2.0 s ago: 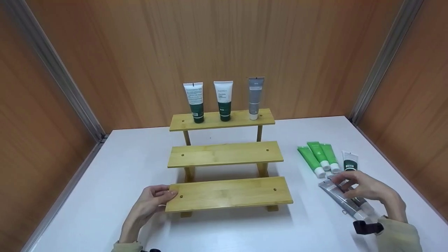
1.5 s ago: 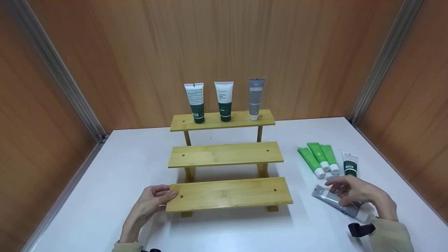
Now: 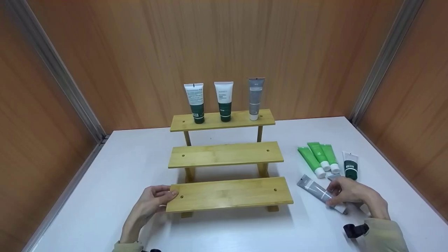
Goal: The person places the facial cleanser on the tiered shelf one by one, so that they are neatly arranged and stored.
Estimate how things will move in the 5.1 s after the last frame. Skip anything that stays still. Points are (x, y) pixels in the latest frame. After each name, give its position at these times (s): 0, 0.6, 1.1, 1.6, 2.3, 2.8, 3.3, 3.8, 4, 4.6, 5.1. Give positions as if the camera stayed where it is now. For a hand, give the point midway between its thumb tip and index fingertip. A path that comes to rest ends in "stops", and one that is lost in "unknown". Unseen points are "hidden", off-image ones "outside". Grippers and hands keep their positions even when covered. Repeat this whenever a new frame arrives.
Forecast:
gray cleanser tube with white cap: (321, 194) (320, 187) (318, 177) (315, 165) (314, 156) (306, 152) (296, 149) (288, 142) (287, 138) (268, 133) (247, 133)
right hand: (325, 199) (322, 193) (318, 184) (317, 172) (312, 162) (304, 158) (293, 155) (284, 149) (283, 145) (262, 141) (241, 140)

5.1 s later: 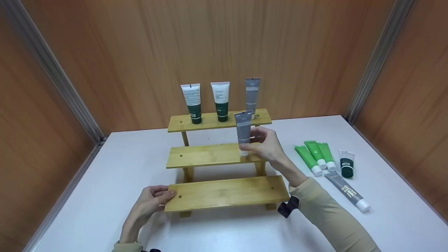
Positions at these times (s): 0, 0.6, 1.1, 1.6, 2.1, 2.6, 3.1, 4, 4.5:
gray cleanser tube with white cap: (244, 132) (224, 133) (210, 134) (199, 135) (195, 136) stops
right hand: (238, 140) (219, 140) (205, 141) (195, 141) (191, 143) (191, 143) (204, 142) (301, 164) (303, 170)

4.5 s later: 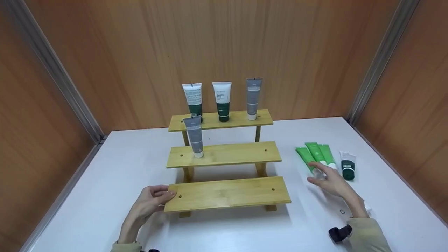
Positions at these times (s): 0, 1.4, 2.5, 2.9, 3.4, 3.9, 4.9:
bright green cleanser tube: (308, 160) (306, 167) (300, 174) (303, 179) (302, 182) (302, 182) (302, 179)
right hand: (304, 171) (309, 177) (306, 177) (306, 175) (304, 180) (304, 186) (305, 182)

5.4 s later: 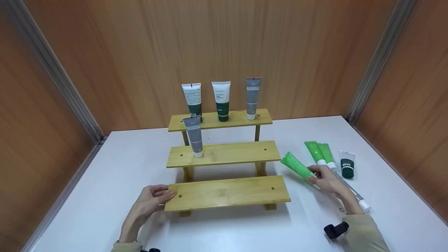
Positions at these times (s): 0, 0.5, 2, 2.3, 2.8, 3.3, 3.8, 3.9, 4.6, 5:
bright green cleanser tube: (300, 169) (301, 159) (286, 138) (278, 134) (261, 131) (245, 133) (235, 132) (232, 134) (227, 134) (227, 134)
right hand: (304, 175) (304, 167) (281, 144) (273, 141) (256, 138) (240, 138) (229, 137) (227, 138) (223, 140) (228, 140)

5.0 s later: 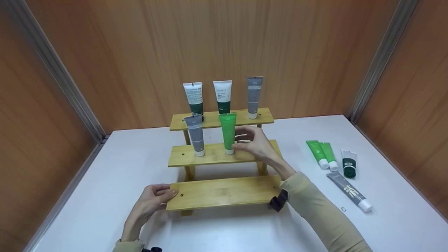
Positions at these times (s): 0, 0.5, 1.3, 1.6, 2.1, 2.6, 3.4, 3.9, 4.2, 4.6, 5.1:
gray cleanser tube with large lettering: (349, 191) (349, 191) (349, 191) (349, 191) (349, 192) (348, 193) (345, 188) (337, 181) (332, 176) (321, 163) (313, 156)
right hand: (229, 139) (271, 158) (342, 185) (348, 190) (348, 189) (345, 193) (342, 190) (334, 183) (329, 179) (319, 168) (309, 158)

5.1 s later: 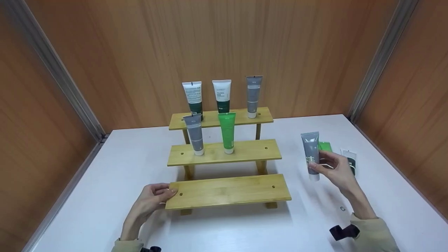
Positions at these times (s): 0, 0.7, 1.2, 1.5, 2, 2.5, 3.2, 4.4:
gray cleanser tube with large lettering: (312, 155) (296, 146) (287, 141) (284, 138) (273, 133) (265, 131) (260, 130) (259, 130)
right hand: (309, 157) (291, 148) (282, 143) (279, 140) (268, 137) (259, 135) (254, 133) (253, 133)

